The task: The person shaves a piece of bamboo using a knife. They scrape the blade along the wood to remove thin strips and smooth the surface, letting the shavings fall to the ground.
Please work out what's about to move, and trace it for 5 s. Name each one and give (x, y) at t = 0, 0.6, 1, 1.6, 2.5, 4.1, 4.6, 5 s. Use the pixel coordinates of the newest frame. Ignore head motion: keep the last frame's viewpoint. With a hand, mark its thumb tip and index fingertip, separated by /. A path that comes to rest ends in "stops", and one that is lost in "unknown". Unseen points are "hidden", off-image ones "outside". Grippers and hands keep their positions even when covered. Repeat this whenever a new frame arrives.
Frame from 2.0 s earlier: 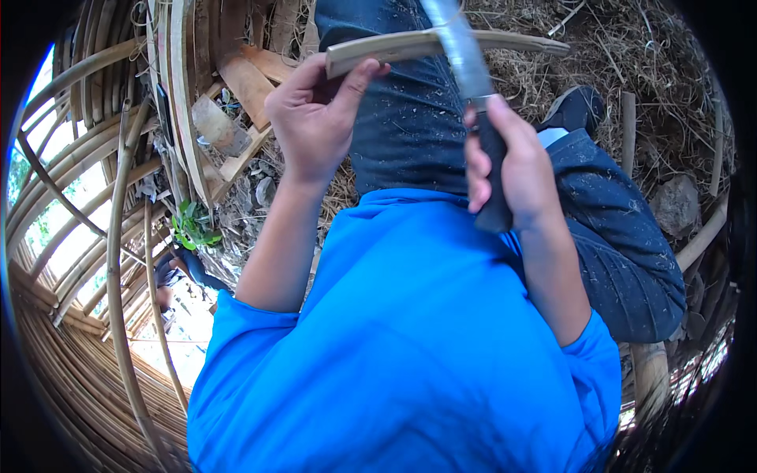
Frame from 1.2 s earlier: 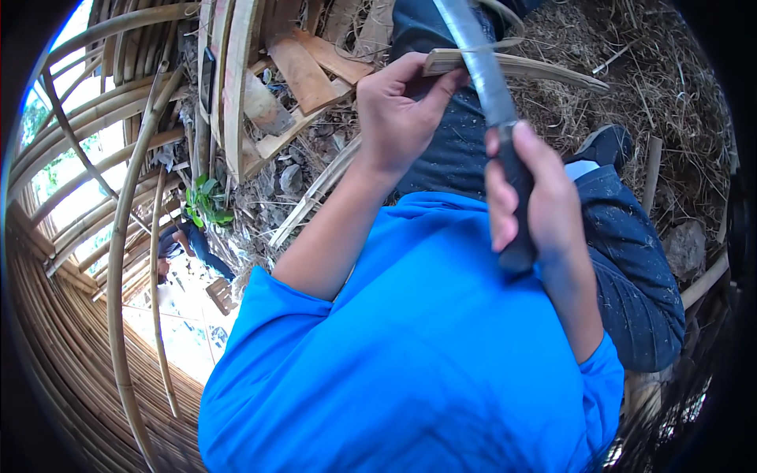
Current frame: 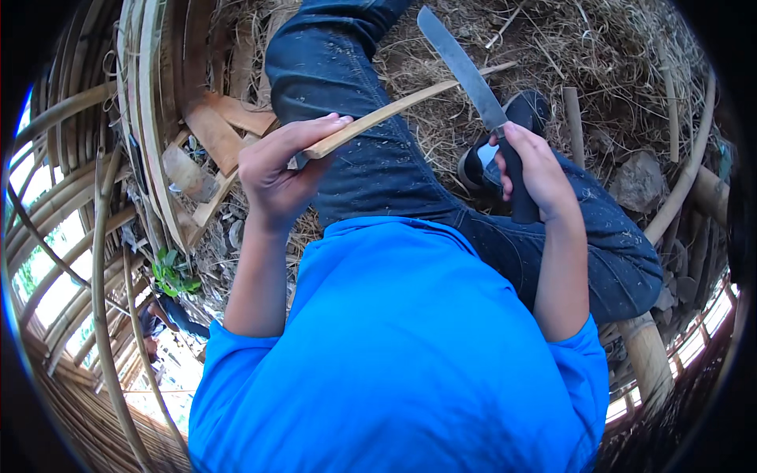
large knife with black handle: (487, 106) (488, 109) (486, 106) (490, 104) (469, 104) (362, 206) (487, 103) (484, 106)
flat tapered bamboo strip: (408, 102) (405, 107) (403, 98) (398, 98) (391, 105) (413, 114) (401, 95) (396, 86)
left hand: (336, 139)/(341, 117) (338, 148)/(336, 127) (334, 138)/(328, 120) (330, 136)/(328, 119) (325, 137)/(324, 118) (349, 148)/(346, 133) (328, 133)/(322, 120) (318, 126)/(311, 110)
right hand: (507, 118)/(493, 141) (496, 122)/(485, 144) (492, 119)/(479, 141) (495, 116)/(484, 141) (476, 110)/(465, 137) (386, 228)/(372, 247) (499, 119)/(484, 138) (493, 120)/(479, 142)

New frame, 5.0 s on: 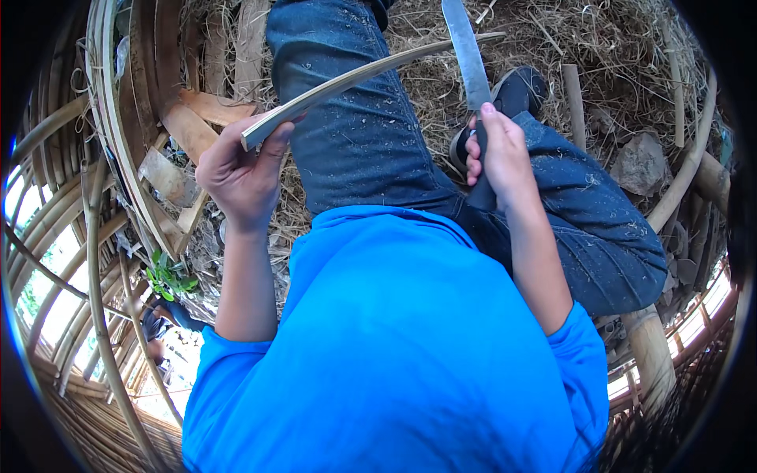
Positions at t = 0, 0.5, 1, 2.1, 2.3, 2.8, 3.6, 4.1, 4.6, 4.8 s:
large knife with black handle: (475, 85) (476, 83) (472, 83) (382, 124) (381, 112) (333, 162) (482, 69) (442, 87) (409, 95) (399, 100)
flat tapered bamboo strip: (373, 69) (369, 73) (366, 70) (355, 85) (359, 87) (357, 91) (361, 66) (358, 63) (354, 72) (356, 73)
left hand: (286, 122)/(277, 105) (284, 123)/(275, 110) (284, 120)/(276, 105) (294, 131)/(285, 117) (308, 130)/(298, 116) (308, 133)/(300, 120) (282, 114)/(279, 102) (278, 112)/(271, 102) (280, 120)/(273, 110) (284, 123)/(275, 114)
right hand: (486, 100)/(472, 125) (484, 99)/(469, 125) (476, 98)/(463, 125) (403, 118)/(393, 156) (398, 123)/(389, 162) (361, 169)/(358, 207) (497, 87)/(479, 112) (458, 98)/(446, 128) (436, 96)/(430, 129) (417, 103)/(413, 139)

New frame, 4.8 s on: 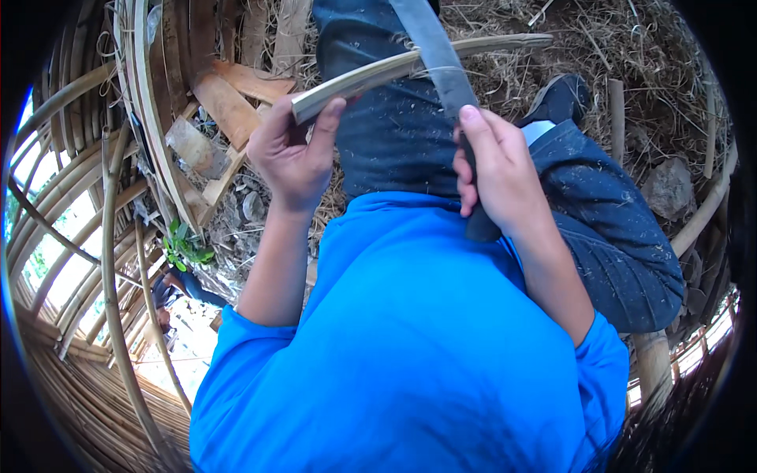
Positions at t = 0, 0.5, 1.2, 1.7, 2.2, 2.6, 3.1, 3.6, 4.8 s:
large knife with black handle: (457, 92) (428, 120) (396, 147) (472, 113) (549, 107) (531, 103) (528, 92) (519, 98) (455, 134)
flat tapered bamboo strip: (416, 59) (421, 60) (422, 80) (412, 79) (447, 80) (456, 83) (446, 83) (441, 82) (441, 90)
left hand: (336, 102)/(326, 92) (346, 99)/(337, 93) (371, 115)/(360, 107) (370, 111)/(357, 103) (357, 122)/(361, 98) (360, 125)/(366, 106) (356, 120)/(360, 102) (353, 119)/(358, 101) (369, 123)/(370, 103)
right hand: (475, 98)/(466, 133) (455, 119)/(442, 160) (417, 155)/(408, 198) (496, 130)/(466, 163) (556, 131)/(538, 139) (541, 116)/(525, 141) (532, 110)/(517, 135) (533, 110)/(514, 134) (473, 138)/(453, 175)

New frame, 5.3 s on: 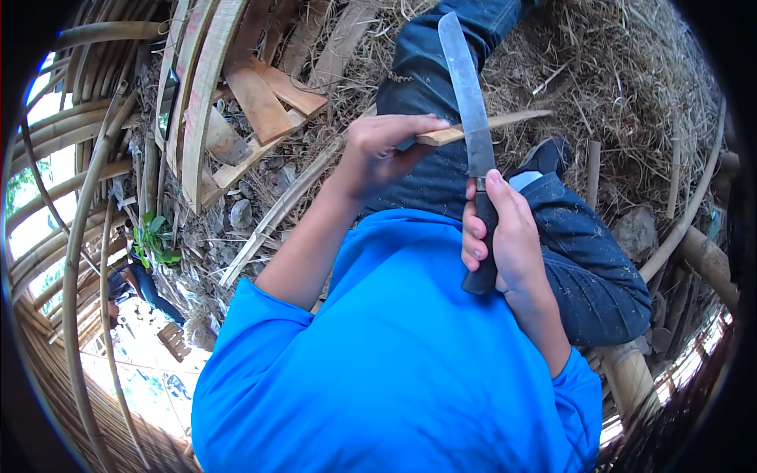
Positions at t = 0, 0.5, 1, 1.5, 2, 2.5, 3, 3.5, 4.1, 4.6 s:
large knife with black handle: (479, 148) (465, 152) (577, 134) (534, 52) (535, 52) (546, 58) (531, 105) (515, 107) (517, 113) (500, 112)
flat tapered bamboo strip: (487, 123) (485, 122) (478, 101) (513, 103) (511, 99) (521, 98) (520, 76) (509, 76) (509, 72) (497, 72)
left hand: (430, 141)/(441, 119) (432, 143)/(436, 119) (422, 109)/(416, 105) (494, 123)/(487, 55) outside/(593, 441) (508, 108)/(501, 24) (437, 61)/(434, 56) (421, 61)/(418, 58) (421, 56)/(421, 54) (409, 58)/(409, 57)
right hand: (495, 168)/(473, 193) (474, 175)/(450, 202) (563, 160)/(550, 163) (508, 102)/(514, 94) (503, 96)/(511, 92) (515, 91)/(521, 87) (539, 117)/(521, 131) (519, 118)/(496, 132) (524, 122)/(505, 138) (515, 118)/(494, 136)

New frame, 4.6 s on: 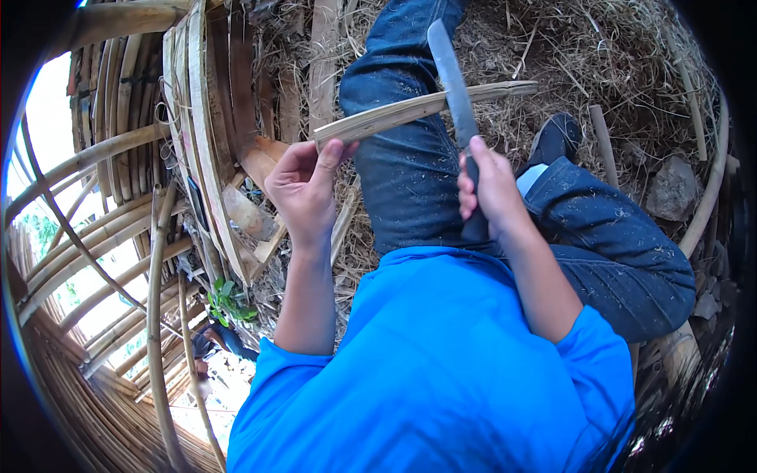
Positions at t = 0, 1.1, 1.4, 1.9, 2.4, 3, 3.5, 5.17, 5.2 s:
large knife with black handle: (466, 128) (420, 144) (427, 134) (409, 143) (380, 168) (405, 160) (351, 188) (386, 70) (385, 68)
flat tapered bamboo strip: (426, 104) (418, 112) (419, 112) (419, 120) (419, 124) (422, 124) (420, 123) (431, 122) (429, 120)
left hand: (335, 139)/(337, 134) (348, 142)/(347, 136) (349, 146)/(348, 141) (356, 152)/(355, 148) (363, 157)/(359, 151) (378, 151)/(372, 146) (381, 150)/(371, 144) (246, 148)/(239, 147) (257, 154)/(244, 153)
right hand: (482, 128)/(469, 155) (440, 145)/(430, 177) (442, 137)/(429, 170) (417, 148)/(406, 184) (397, 161)/(389, 197) (424, 159)/(410, 193) (372, 195)/(368, 230) (378, 131)/(393, 120) (379, 130)/(394, 119)

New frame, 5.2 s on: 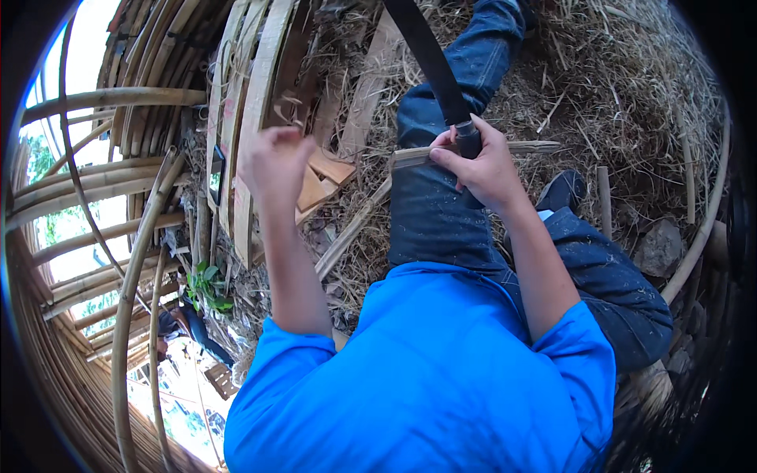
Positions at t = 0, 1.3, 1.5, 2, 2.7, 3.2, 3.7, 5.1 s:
large knife with black handle: (451, 97) (453, 159) (486, 172) (466, 182) (521, 195) (542, 178) (515, 186) (525, 152)
flat tapered bamboo strip: (475, 149) (488, 162) (491, 166) (515, 193) (516, 210) (509, 198) (499, 197) (489, 182)
left hand: (307, 141)/(293, 136) (413, 187)/(410, 178) (417, 192)/(414, 181) (457, 220)/(465, 207) (465, 236)/(482, 224) (467, 224)/(466, 212) (460, 229)/(454, 214) (426, 213)/(421, 201)
right hand: (432, 147)/(446, 141) (474, 207)/(479, 197) (500, 203)/(501, 211) (491, 237)/(507, 244) (523, 240)/(525, 252) (530, 221)/(531, 229) (523, 220)/(523, 231) (540, 185)/(544, 189)

